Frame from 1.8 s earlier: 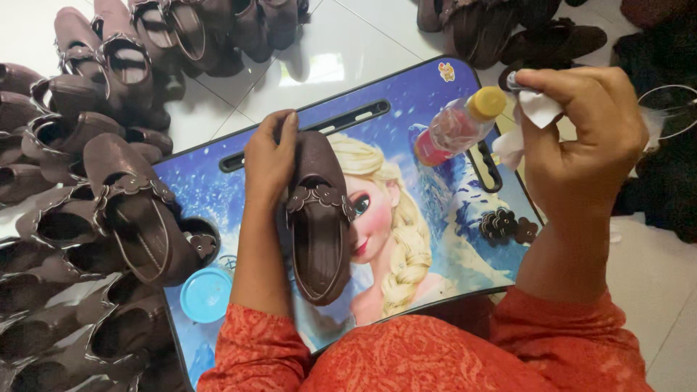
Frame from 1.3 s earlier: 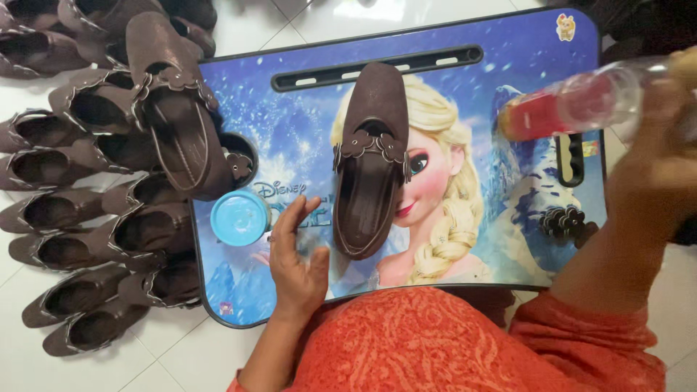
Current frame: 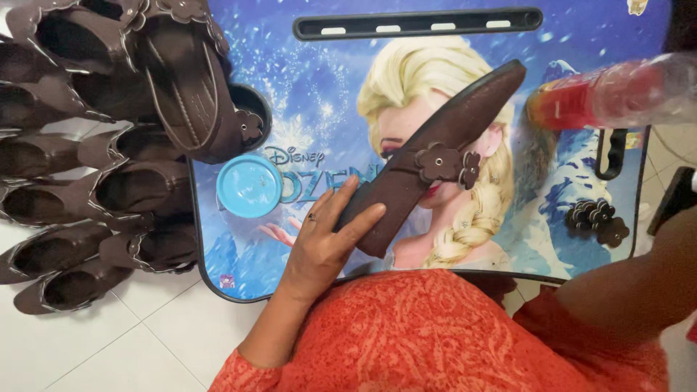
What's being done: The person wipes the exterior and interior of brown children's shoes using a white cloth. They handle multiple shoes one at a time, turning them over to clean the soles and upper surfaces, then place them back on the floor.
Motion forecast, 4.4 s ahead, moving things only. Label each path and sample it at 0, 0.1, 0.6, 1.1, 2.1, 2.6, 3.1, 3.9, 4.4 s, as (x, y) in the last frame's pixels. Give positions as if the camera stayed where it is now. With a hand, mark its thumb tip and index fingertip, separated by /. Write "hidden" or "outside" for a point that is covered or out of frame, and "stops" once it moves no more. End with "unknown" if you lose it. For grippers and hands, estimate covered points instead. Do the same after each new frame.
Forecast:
brown shoe with flower strap: (430, 158) (442, 163) (440, 169) (456, 166) (450, 164) (421, 181) (416, 179) (414, 161) (412, 159)
white cloth: hidden (653, 210) (470, 198) (375, 244) (413, 230) (494, 146) (460, 165) (477, 218) (428, 202)
left hand: (355, 227)/(377, 205) (363, 233)/(387, 214) (404, 266)/(334, 177) (399, 256)/(347, 177) (399, 256)/(375, 207) (371, 243)/(357, 194) (367, 238)/(350, 183) (364, 226)/(343, 175) (364, 221)/(337, 171)
right hand: (666, 176)/outside (614, 192)/(645, 164) (470, 187)/(465, 175) (405, 253)/(385, 231) (421, 223)/(416, 207) (500, 151)/(492, 128) (488, 158)/(468, 143) (458, 203)/(458, 189) (436, 219)/(428, 208)

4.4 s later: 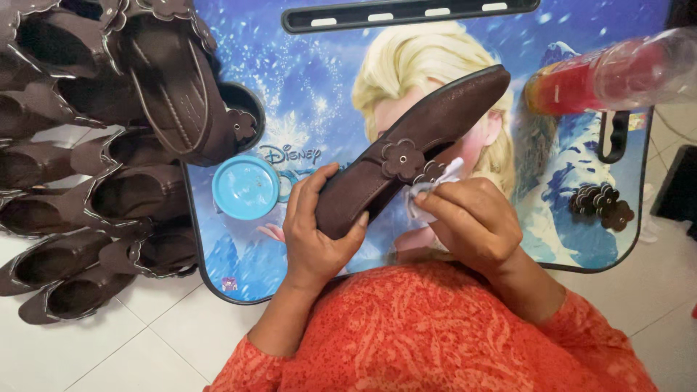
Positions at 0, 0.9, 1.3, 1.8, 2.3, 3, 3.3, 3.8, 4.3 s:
brown shoe with flower strap: (408, 150) (424, 138) (433, 141) (409, 139) (409, 141) (409, 140) (404, 124) (380, 122) (356, 123)
white cloth: (427, 194) (426, 156) (411, 169) (397, 182) (423, 198) (464, 224) (422, 225) (405, 249) (383, 183)
left hand: (362, 215)/(333, 166) (376, 222)/(387, 183) (398, 226)/(423, 200) (384, 230)/(353, 175) (377, 236)/(359, 182) (397, 238)/(370, 168) (362, 190)/(418, 198) (315, 189)/(366, 170) (285, 183)/(343, 176)
right hand: (435, 210)/(427, 199) (417, 246)/(404, 171) (460, 137)/(419, 152) (397, 207)/(390, 174) (419, 241)/(413, 244) (456, 233)/(470, 201) (432, 245)/(435, 238) (406, 244)/(409, 238) (378, 186)/(379, 169)

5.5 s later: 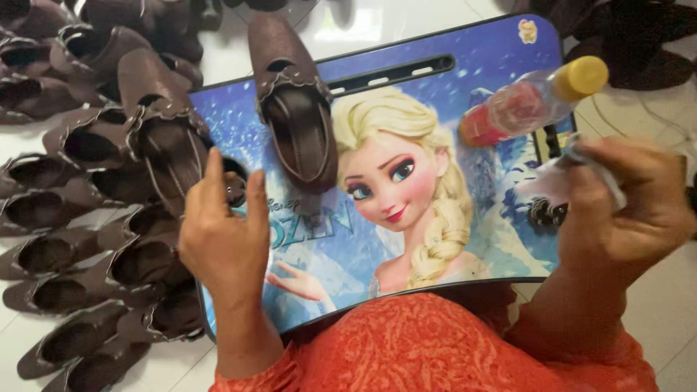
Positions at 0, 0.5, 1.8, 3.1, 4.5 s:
brown shoe with flower strap: (166, 128) (173, 134) (403, 246) (382, 240) (386, 202)
white cloth: (577, 174) (612, 92) hidden (471, 188) (491, 187)
left hand: (259, 182)/(217, 161) (236, 197)/(191, 180) (364, 343)/(350, 310) (413, 198)/(394, 145) (430, 152)/(427, 112)
right hand: (570, 161)/(572, 153) (612, 77)/(617, 67) (625, 128)/(629, 123) (451, 172)/(462, 143) (458, 177)/(464, 167)

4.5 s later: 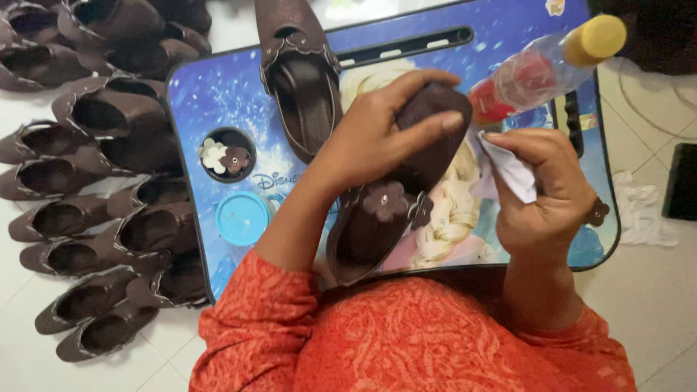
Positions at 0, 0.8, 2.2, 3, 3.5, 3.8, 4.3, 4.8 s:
brown shoe with flower strap: (397, 180) (393, 159) (375, 162) (375, 163) (376, 163) (375, 163) (376, 163) (394, 171)
white cloth: (510, 169) (430, 177) (398, 185) (382, 206) (377, 206) (380, 188) (392, 198) (430, 193)
left hand: (447, 128)/(445, 85) (401, 181)/(400, 186) (364, 171)/(372, 167) (362, 168)/(370, 165) (362, 166)/(370, 163) (361, 167)/(369, 164) (361, 167)/(369, 162) (393, 270)/(335, 208)
right hand: (474, 157)/(482, 146) (429, 181)/(430, 167) (397, 197)/(401, 186) (391, 212)/(387, 201) (390, 216)/(387, 205) (388, 200)/(391, 186) (402, 205)/(401, 197) (422, 203)/(422, 194)

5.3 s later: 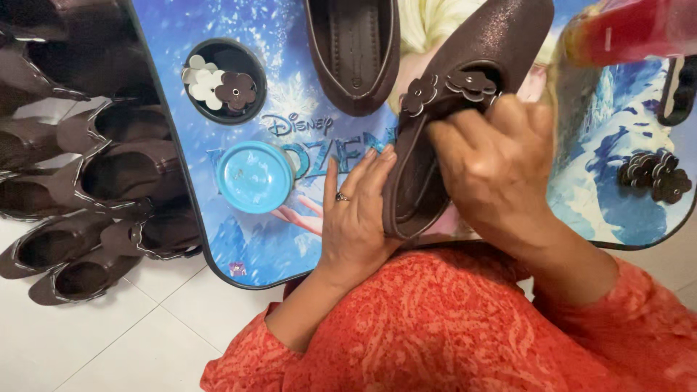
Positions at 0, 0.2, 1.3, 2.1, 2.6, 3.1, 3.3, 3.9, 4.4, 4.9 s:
brown shoe with flower strap: (463, 103) (479, 112) (469, 131) (468, 132) (467, 135) (468, 136) (466, 135) (453, 132) (450, 127) (448, 116)
white cloth: hidden hidden (456, 221) (492, 186) hidden hidden hidden outside outside hidden
plastic bottle with yellow cap: (629, 30) (629, 30) (629, 30) (629, 30) (629, 30) (629, 30) (629, 30) (629, 30) outside outside
left hand: (417, 219)/(386, 159) (421, 223)/(391, 157) (396, 207)/(413, 184) (405, 208)/(432, 199) (413, 211)/(445, 205) (410, 207)/(443, 203) (410, 210)/(441, 201) (393, 206)/(423, 190) (390, 202)/(418, 187) (436, 244)/(378, 178)
right hand: (447, 138)/(443, 137) (428, 221)/(420, 214) (468, 251)/(456, 233) (489, 171)/(494, 158) (520, 125)/(508, 104) (520, 120)/(510, 102) (511, 145)/(494, 120) outside outside outside

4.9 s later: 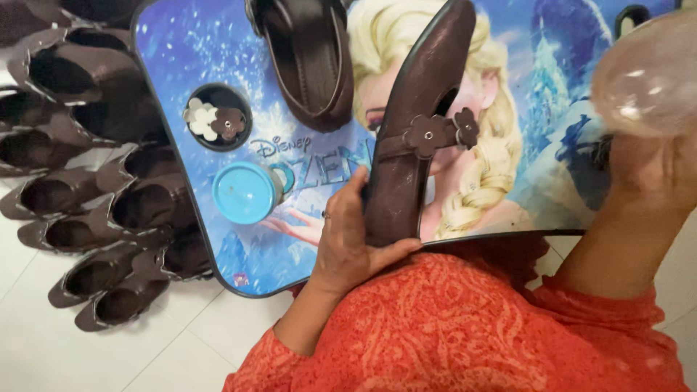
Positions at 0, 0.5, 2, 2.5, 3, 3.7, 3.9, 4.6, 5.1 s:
brown shoe with flower strap: (416, 128) (430, 133) (424, 113) (404, 116) (413, 129) (399, 139) (404, 139) (398, 141) (368, 153)
white cloth: hidden hidden (436, 194) (477, 142) (477, 169) (451, 255) (434, 203) (513, 176) (422, 210)
plastic bottle with yellow cap: (648, 78) (551, 68) stops
left hand: (424, 247)/(352, 188) (439, 241)/(345, 158) (403, 217)/(372, 152) (425, 246)/(353, 154) (366, 197)/(340, 176) (376, 181)/(365, 192) (392, 195)/(367, 199) (427, 256)/(407, 241) (309, 252)/(316, 248)
right hand: outside/(676, 16) (628, 68)/(613, 46) (445, 205)/(425, 194) (489, 142)/(489, 130) (475, 176)/(473, 166) (447, 252)/(437, 245) (437, 215)/(431, 199) (501, 165)/(502, 154) (413, 213)/(411, 201)

